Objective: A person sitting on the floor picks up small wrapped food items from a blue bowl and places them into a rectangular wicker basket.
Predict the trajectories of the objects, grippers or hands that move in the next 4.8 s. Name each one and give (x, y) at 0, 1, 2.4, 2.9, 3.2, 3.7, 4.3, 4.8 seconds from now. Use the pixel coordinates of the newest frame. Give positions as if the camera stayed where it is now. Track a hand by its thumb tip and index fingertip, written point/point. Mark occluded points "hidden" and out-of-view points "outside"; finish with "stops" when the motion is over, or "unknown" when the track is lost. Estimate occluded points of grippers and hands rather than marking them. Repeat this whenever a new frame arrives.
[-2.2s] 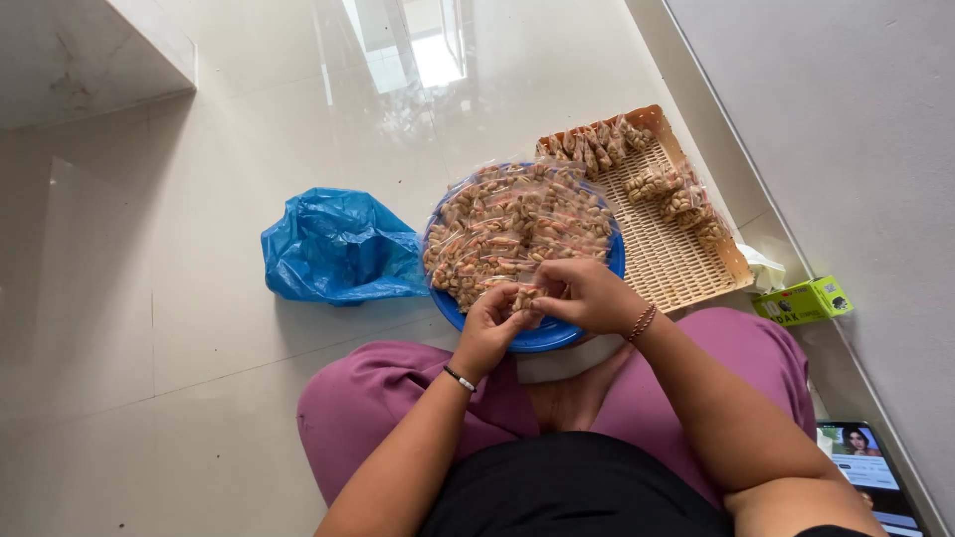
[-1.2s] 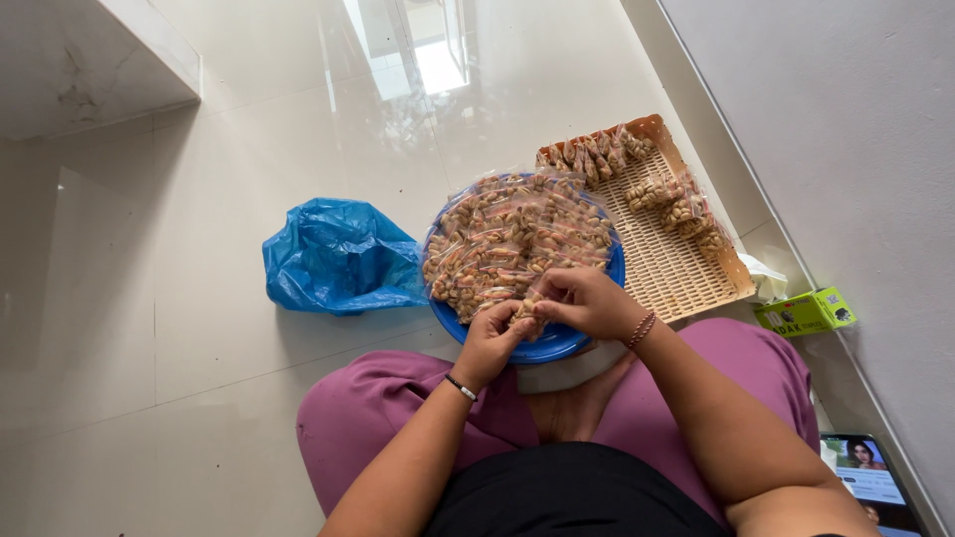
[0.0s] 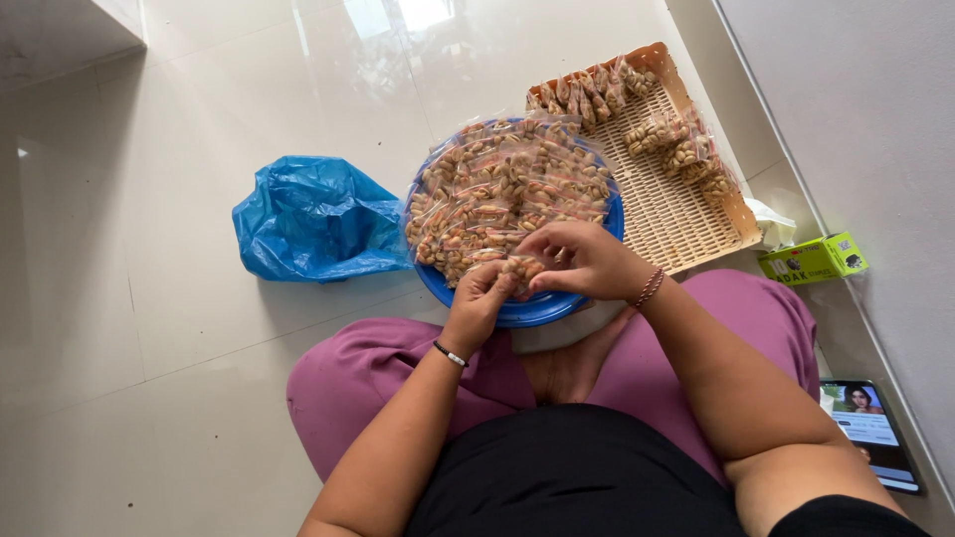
small clear packet of peanuts: (521, 273) (552, 190) hidden hidden hidden hidden hidden hidden
small clear packet of peanuts: (718, 186) (718, 186) (591, 195) (502, 278) (509, 273) (515, 275) (539, 201) (525, 193)
left hand: (517, 272)/(526, 272) (539, 287)/(546, 261) (535, 298)/(518, 243) (530, 288)/(514, 252) (513, 276)/(509, 256) (530, 284)/(523, 259) (526, 282)/(516, 243) (531, 286)/(529, 259)
right hand: (527, 281)/(524, 256) (563, 178)/(560, 164) (622, 171)/(619, 168) (506, 277)/(513, 267) (545, 243)/(505, 226) (518, 266)/(518, 261) (551, 200)/(559, 182) (541, 177)/(536, 171)

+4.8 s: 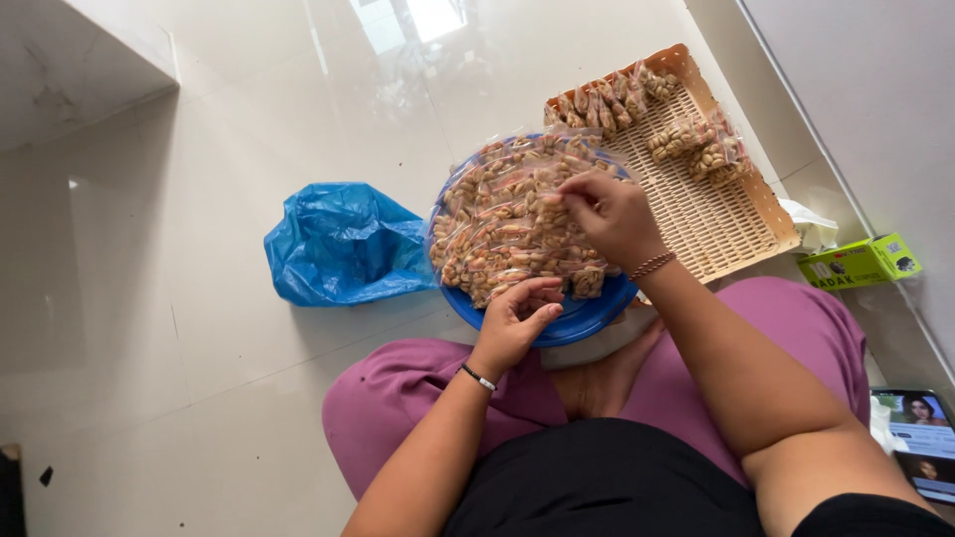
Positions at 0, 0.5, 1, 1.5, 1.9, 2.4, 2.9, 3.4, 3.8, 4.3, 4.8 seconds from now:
small clear packet of peanuts: (727, 173) (727, 173) (719, 164) (629, 198) (534, 291) (540, 298) (532, 295) (505, 201) hidden hidden hidden
small clear packet of peanuts: hidden hidden hidden hidden (722, 179) (722, 179) (722, 179) (722, 179) (722, 179) (722, 179) (745, 178)
left hand: (561, 306)/(557, 278) (573, 323)/(577, 287) (586, 337)/(592, 300) (556, 321)/(549, 276) (539, 303)/(535, 284) (527, 293)/(543, 290) (542, 299)/(543, 286) (469, 267)/(465, 248) (500, 281)/(492, 258) (552, 309)/(556, 284) (554, 308)/(558, 285)
right hand: (566, 196)/(561, 191) (727, 138)/(728, 137) (741, 165)/(739, 166) (655, 172)/(653, 174) (540, 289)/(538, 265) (568, 298)/(527, 275) (541, 291)/(548, 286) (518, 197)/(517, 185) (513, 182)/(522, 164) (764, 173)/(772, 178) (765, 173)/(766, 180)

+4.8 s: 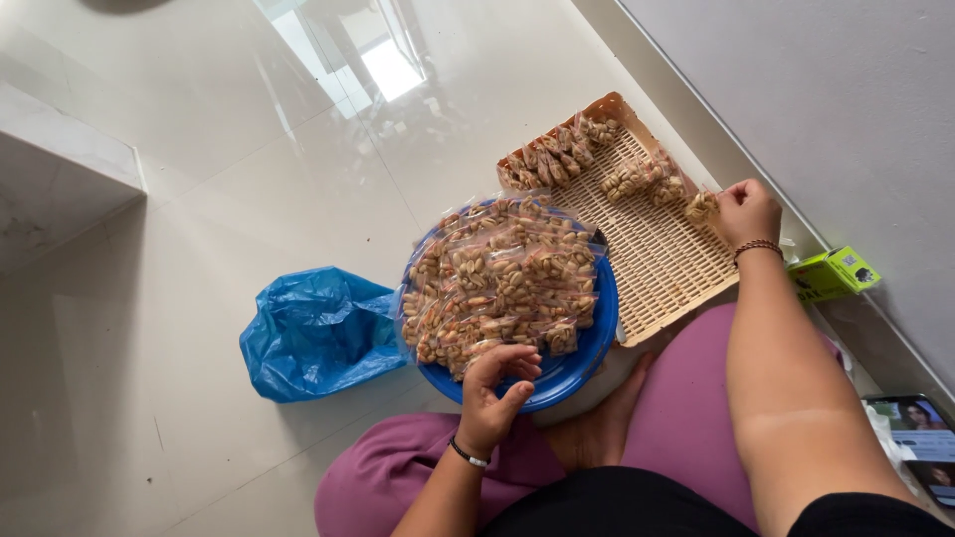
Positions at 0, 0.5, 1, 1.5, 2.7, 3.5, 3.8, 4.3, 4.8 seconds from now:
small clear packet of peanuts: (703, 207) (569, 297) (516, 385) (529, 375) (468, 307) hidden hidden hidden hidden
left hand: (531, 380)/(534, 351) (538, 378)/(518, 329) (520, 360)/(524, 354) (528, 368)/(530, 343) (463, 349)/(466, 333) (533, 369)/(525, 346) (531, 367)/(524, 347) (532, 366)/(527, 350) (522, 369)/(519, 352)
right hand: (723, 196)/(725, 204) (592, 252)/(590, 246) (511, 355)/(513, 351) (537, 360)/(535, 353) (463, 294)/(458, 268) (635, 196)/(637, 182) (636, 193)/(643, 172) (633, 196)/(633, 200) (649, 174)/(653, 174)

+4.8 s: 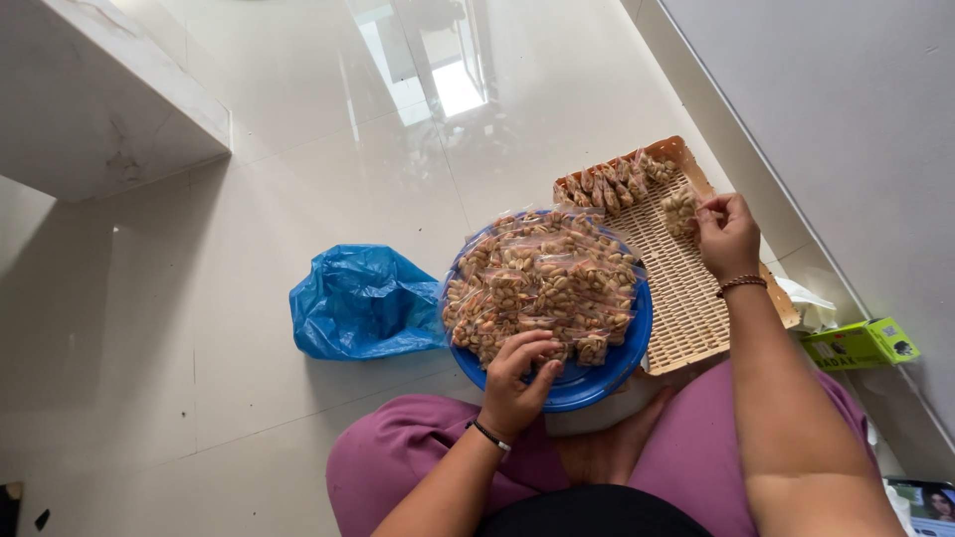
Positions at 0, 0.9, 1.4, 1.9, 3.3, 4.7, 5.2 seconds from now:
small clear packet of peanuts: (680, 213) (543, 373) (539, 375) (541, 365) (588, 272) hidden hidden
left hand: (556, 358)/(556, 341) (544, 356)/(540, 336) (534, 349)/(539, 348) (552, 366)/(552, 345) (558, 367)/(561, 344) (569, 381)/(579, 363) (566, 392)/(570, 371)
right hand: (702, 210)/(706, 210) (552, 361)/(557, 366) (573, 348)/(546, 341) (555, 355)/(557, 355) (602, 271)/(613, 262) (723, 240)/(717, 243) (743, 234)/(739, 240)

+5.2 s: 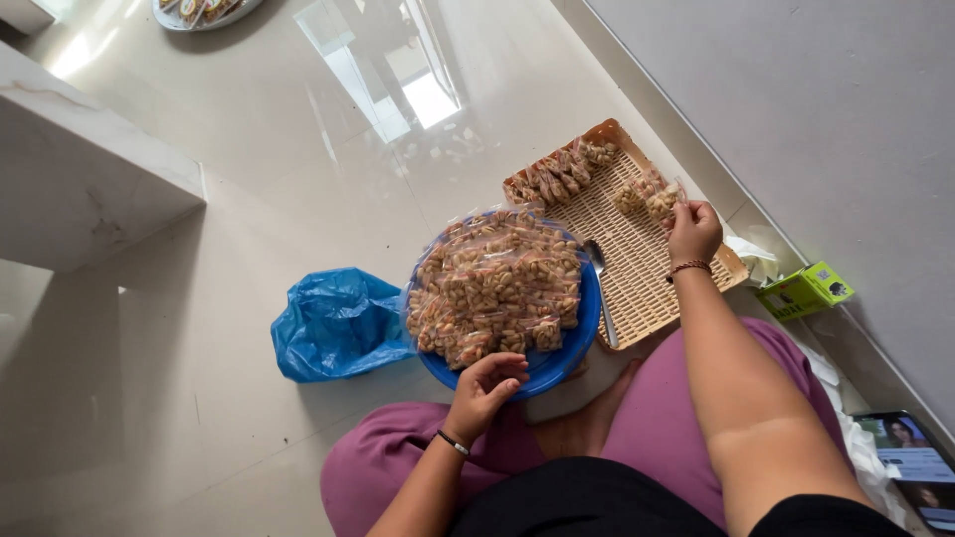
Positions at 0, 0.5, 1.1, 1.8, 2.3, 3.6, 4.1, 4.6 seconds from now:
small clear packet of peanuts: (664, 201) (496, 312) (511, 334) (512, 340) (532, 311) hidden hidden hidden
left hand: (518, 380)/(523, 360) (499, 336)/(481, 298) (503, 342)/(503, 326) (511, 357)/(515, 337) (517, 362)/(510, 336) (509, 369)/(539, 346) (496, 351)/(543, 339) (494, 357)/(540, 341)
right hand: (679, 204)/(675, 211) (522, 304)/(523, 306) (533, 300)/(515, 311) (517, 361)/(511, 327) (539, 320)/(537, 297) (624, 215)/(628, 208) (610, 216)/(621, 195) (620, 186)/(619, 183)

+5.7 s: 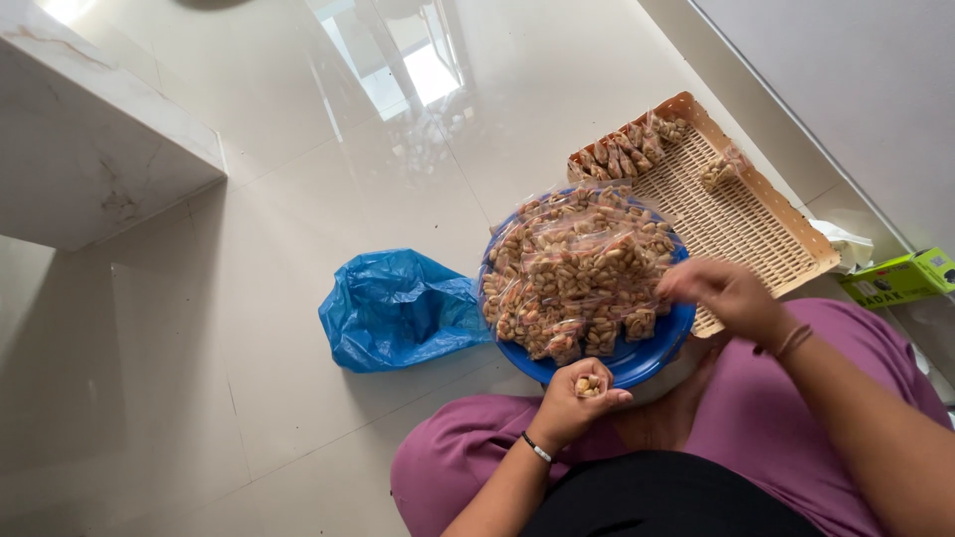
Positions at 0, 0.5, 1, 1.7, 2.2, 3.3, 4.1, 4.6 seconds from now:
small clear packet of peanuts: (588, 386) (595, 387) (596, 385) (587, 378) (595, 375) (595, 349) (593, 349) (548, 287)
left hand: (630, 395)/(600, 392) (636, 397)/(613, 393) (634, 394)/(616, 389) (628, 397)/(608, 387) (632, 398)/(623, 367) (582, 348)/(588, 337) (610, 365)/(602, 353) (519, 332)/(518, 328)
right hand: (677, 287)/(662, 292) (737, 171)/(768, 151) (749, 167)/(743, 166) (600, 370)/(596, 345) (605, 372)/(613, 370) (624, 351)/(610, 328) (613, 356)/(606, 337) (561, 291)/(558, 274)

